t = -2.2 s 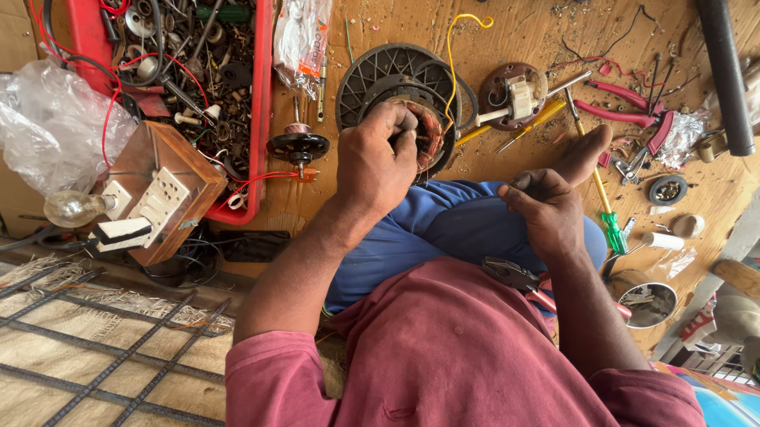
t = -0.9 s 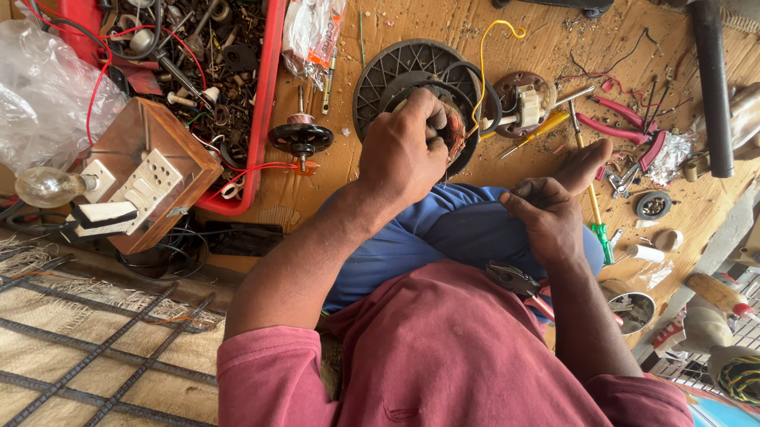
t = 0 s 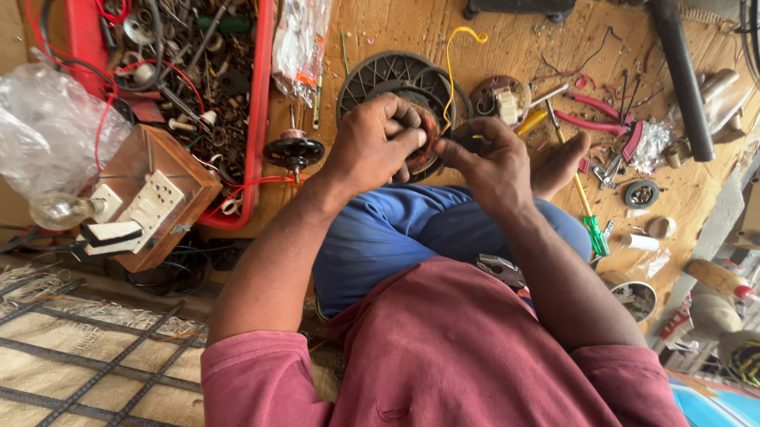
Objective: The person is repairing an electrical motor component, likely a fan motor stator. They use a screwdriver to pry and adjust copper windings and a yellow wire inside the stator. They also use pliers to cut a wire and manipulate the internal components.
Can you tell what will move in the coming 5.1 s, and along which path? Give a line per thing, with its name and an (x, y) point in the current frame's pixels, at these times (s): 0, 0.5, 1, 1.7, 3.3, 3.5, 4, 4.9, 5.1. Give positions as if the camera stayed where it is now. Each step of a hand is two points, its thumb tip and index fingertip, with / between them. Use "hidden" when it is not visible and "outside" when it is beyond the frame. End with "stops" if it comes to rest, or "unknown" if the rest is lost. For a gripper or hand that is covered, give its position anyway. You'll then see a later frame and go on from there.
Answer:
copper-wound stator in black housing: (407, 128) (418, 127) (425, 122) (415, 124) (415, 114) (414, 118) (404, 131) stops
yellow wire: (450, 71) (455, 67) (460, 73) (453, 80) (459, 84) (449, 57) (437, 61) stops
left hand: (419, 131)/(413, 126) (429, 123)/(422, 124) (437, 116)/(424, 116) (423, 113)/(414, 115) (444, 89)/(433, 91) (423, 106)/(419, 104) (397, 142)/(403, 134) (398, 148)/(403, 140) (396, 142)/(397, 132)
right hand: (440, 144)/(455, 133) (457, 140)/(467, 122) (463, 135)/(469, 122) (454, 132)/(458, 124) (454, 124)/(460, 114) (447, 124)/(450, 116) (429, 178)/(443, 157) (469, 147)/(467, 139) (477, 137)/(476, 126)

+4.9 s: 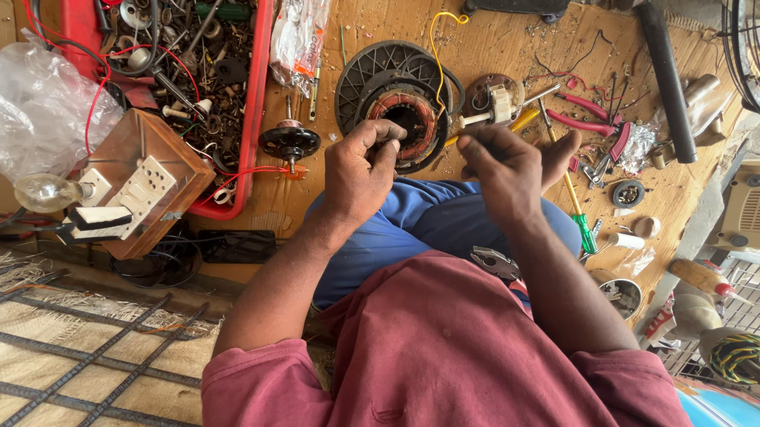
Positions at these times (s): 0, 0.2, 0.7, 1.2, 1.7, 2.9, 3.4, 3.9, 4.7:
red-handled combination pliers: (506, 272) (506, 272) (506, 272) (506, 272) (506, 272) (464, 270) (581, 241) (572, 215) (539, 225)
yellow-handled screwdriver: (522, 121) (522, 121) (522, 121) (515, 129) hidden hidden hidden hidden (390, 93)
yellow wire: (436, 55) (436, 55) (429, 47) (484, 87) stops
left hand: (395, 141)/(400, 133) (393, 134)/(394, 124) (412, 146)/(396, 95) (383, 172)/(392, 83) (381, 186)/(378, 114) unknown
right hand: (464, 142)/(462, 135) (472, 133)/(471, 122) (434, 110)/(437, 89) (512, 120)/(527, 126) (538, 114)/(546, 108) (480, 302)/(474, 292) (564, 323)/(547, 282) (532, 240)/(524, 226) (515, 266)/(524, 246)

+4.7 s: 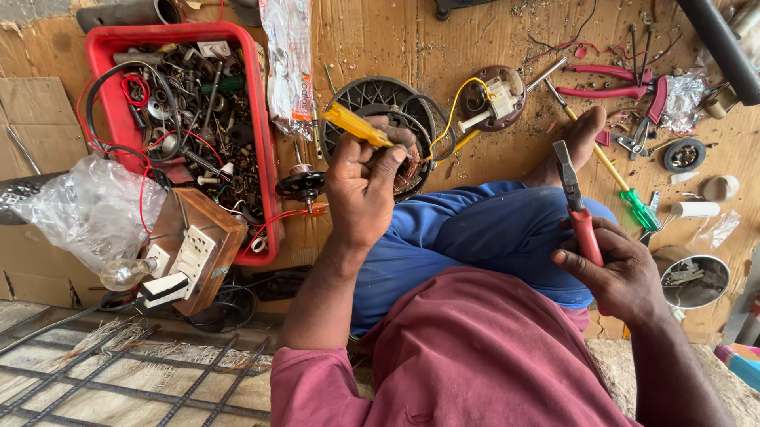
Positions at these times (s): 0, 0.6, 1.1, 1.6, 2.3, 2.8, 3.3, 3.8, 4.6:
red-handled combination pliers: (578, 211) (576, 209) (587, 186) (470, 156) (500, 139) (474, 167) (499, 143) (484, 158) (522, 149)
yellow-handled screwdriver: (366, 130) (392, 127) (423, 140) (417, 148) (400, 128) (417, 152) (393, 119) (419, 147) (392, 121)
left hand: (400, 150)/(386, 126) (416, 147)/(405, 123) (425, 150)/(419, 120) (417, 151)/(419, 126) (416, 144)/(415, 125) (412, 156)/(417, 124) (409, 139)/(412, 128) (413, 151)/(415, 119) (406, 139)/(407, 125)
right hand: (559, 260)/(567, 235) (559, 260)/(579, 222) (556, 257)/(593, 149) (485, 215)/(462, 155) (499, 218)/(504, 139) (493, 221)/(480, 159) (510, 224)/(512, 157) (499, 227)/(489, 166) (516, 228)/(534, 153)

